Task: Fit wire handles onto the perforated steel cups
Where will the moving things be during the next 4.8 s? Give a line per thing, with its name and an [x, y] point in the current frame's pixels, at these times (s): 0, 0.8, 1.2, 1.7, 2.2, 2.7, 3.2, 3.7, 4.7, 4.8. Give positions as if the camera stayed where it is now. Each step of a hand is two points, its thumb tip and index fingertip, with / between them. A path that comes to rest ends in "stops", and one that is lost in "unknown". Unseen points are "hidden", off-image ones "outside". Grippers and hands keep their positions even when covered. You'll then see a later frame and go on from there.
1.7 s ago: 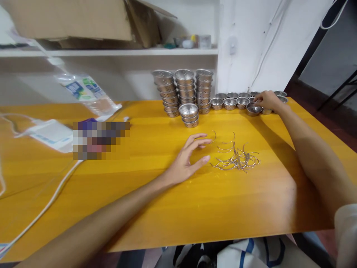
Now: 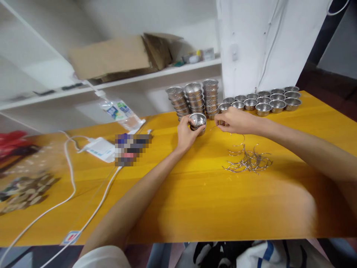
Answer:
perforated steel cup: [197, 121] [206, 145] [218, 160] [223, 163] [224, 163] [221, 159] [215, 157] [218, 157] [221, 155] [227, 140]
curved wire handle: [218, 125] [223, 139] [228, 149] [226, 152] [227, 150] [223, 147] [218, 154] [218, 154] [224, 152] [229, 138]
left hand: [203, 125]/[193, 124] [218, 158]/[205, 134] [232, 178]/[223, 147] [237, 178]/[225, 149] [238, 177]/[225, 150] [233, 168]/[224, 152] [229, 164]/[223, 153] [229, 165]/[224, 155] [229, 163]/[221, 141] [230, 162]/[217, 133]
right hand: [221, 125]/[217, 128] [230, 133]/[232, 139] [230, 144]/[232, 150] [228, 149]/[226, 155] [227, 147]/[228, 154] [220, 145]/[216, 142] [213, 158]/[222, 158] [213, 160]/[223, 158] [220, 154]/[221, 148] [229, 134]/[230, 135]

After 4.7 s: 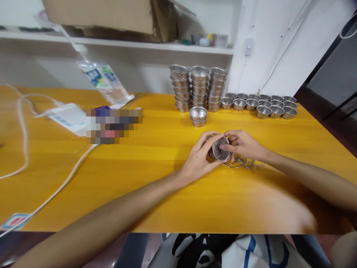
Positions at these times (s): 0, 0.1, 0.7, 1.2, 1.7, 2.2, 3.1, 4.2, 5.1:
perforated steel cup: [220, 150] [227, 135] [251, 112] stops
perforated steel cup: [198, 115] [198, 115] [198, 115] [198, 115] [198, 115] [196, 117] [215, 138] [221, 150] [210, 140]
curved wire handle: [223, 147] [229, 134] hidden hidden hidden hidden hidden hidden hidden
curved wire handle: hidden hidden hidden hidden hidden [233, 139] [222, 125] [221, 139] [212, 129]
left hand: [226, 159]/[223, 135] [227, 158]/[221, 126] [213, 150]/[217, 130] [213, 151]/[218, 132] [200, 133]/[203, 119] [197, 123]/[192, 121] [223, 149]/[210, 125] [223, 158]/[223, 141] [221, 149]/[215, 133]
right hand: [219, 149]/[219, 142] [230, 130]/[229, 131] [251, 107]/[250, 104] [251, 108]/[249, 104] [242, 102]/[240, 102] [240, 137]/[237, 140] [223, 123]/[221, 130] [225, 134]/[215, 131] [211, 127]/[210, 136]

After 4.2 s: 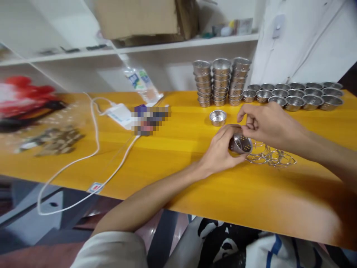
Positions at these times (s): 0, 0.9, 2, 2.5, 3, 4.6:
perforated steel cup: [240, 144] [229, 134] [230, 140] [222, 133] [226, 133] [257, 103]
curved wire handle: [241, 132] [232, 123] [229, 135] [226, 127] [231, 130] hidden
left hand: [243, 153]/[242, 134] [241, 143]/[234, 126] [237, 146]/[231, 134] [236, 140]/[223, 127] [239, 142]/[230, 121] [214, 130]/[212, 115]
right hand: [245, 127]/[234, 124] [231, 120]/[229, 130] [222, 139]/[229, 141] [223, 129]/[233, 135] [228, 134]/[232, 131] [233, 90]/[242, 57]

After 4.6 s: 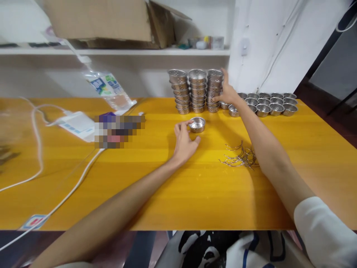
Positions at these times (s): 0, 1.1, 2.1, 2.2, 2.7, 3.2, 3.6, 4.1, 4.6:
perforated steel cup: [196, 125] [197, 125] [217, 146] [218, 146] [216, 148] [213, 149] stops
curved wire handle: hidden hidden [221, 137] [222, 137] [217, 140] [213, 151] [218, 144] [221, 142] [218, 147]
left hand: [196, 137]/[193, 123] [198, 139]/[197, 127] [219, 156]/[214, 135] [219, 158]/[214, 135] [221, 159]/[217, 144] [220, 158]/[213, 150] [219, 159]/[214, 149] stops
right hand: [213, 98]/[219, 70] [219, 90]/[231, 49] [227, 134]/[224, 138] [227, 135]/[224, 139] [222, 135]/[219, 139] [215, 154]/[214, 153] [217, 155]/[220, 150] [217, 155]/[221, 150] [218, 155]/[224, 151]

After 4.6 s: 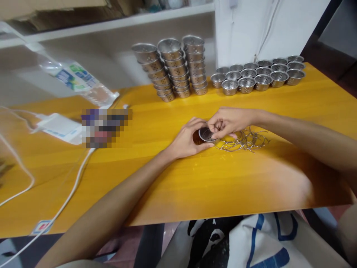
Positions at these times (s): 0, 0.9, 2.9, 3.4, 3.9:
perforated steel cup: [205, 136] [202, 120] hidden [213, 89] [213, 89]
curved wire handle: [213, 132] [207, 116] hidden hidden hidden
left hand: [217, 145]/[211, 133] [208, 130]/[198, 116] [205, 130]/[205, 116] stops
right hand: [213, 141]/[220, 136] [208, 121]/[204, 109] unknown

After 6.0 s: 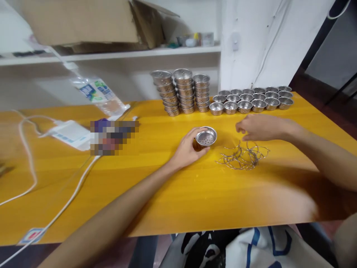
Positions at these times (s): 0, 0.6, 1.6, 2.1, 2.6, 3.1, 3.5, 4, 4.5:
perforated steel cup: [205, 138] [208, 140] [220, 151] [217, 155] [213, 158] [209, 154] [206, 152] [206, 152] [213, 149]
curved wire handle: hidden [242, 129] [221, 139] [218, 145] [216, 150] [211, 145] [212, 146] [215, 143] [217, 142]
left hand: [210, 147]/[209, 132] [212, 149]/[205, 131] [221, 165]/[212, 139] [226, 166]/[215, 146] [222, 166]/[222, 150] [222, 161]/[218, 148] [221, 159]/[216, 150] [220, 160]/[216, 149] [222, 160]/[217, 135]
right hand: [241, 140]/[235, 136] [250, 130]/[247, 132] [226, 135]/[225, 142] [227, 142]/[232, 149] [222, 145]/[217, 140] [211, 142]/[212, 146] [208, 154]/[216, 147] [207, 158]/[216, 150] [217, 145]/[214, 144]

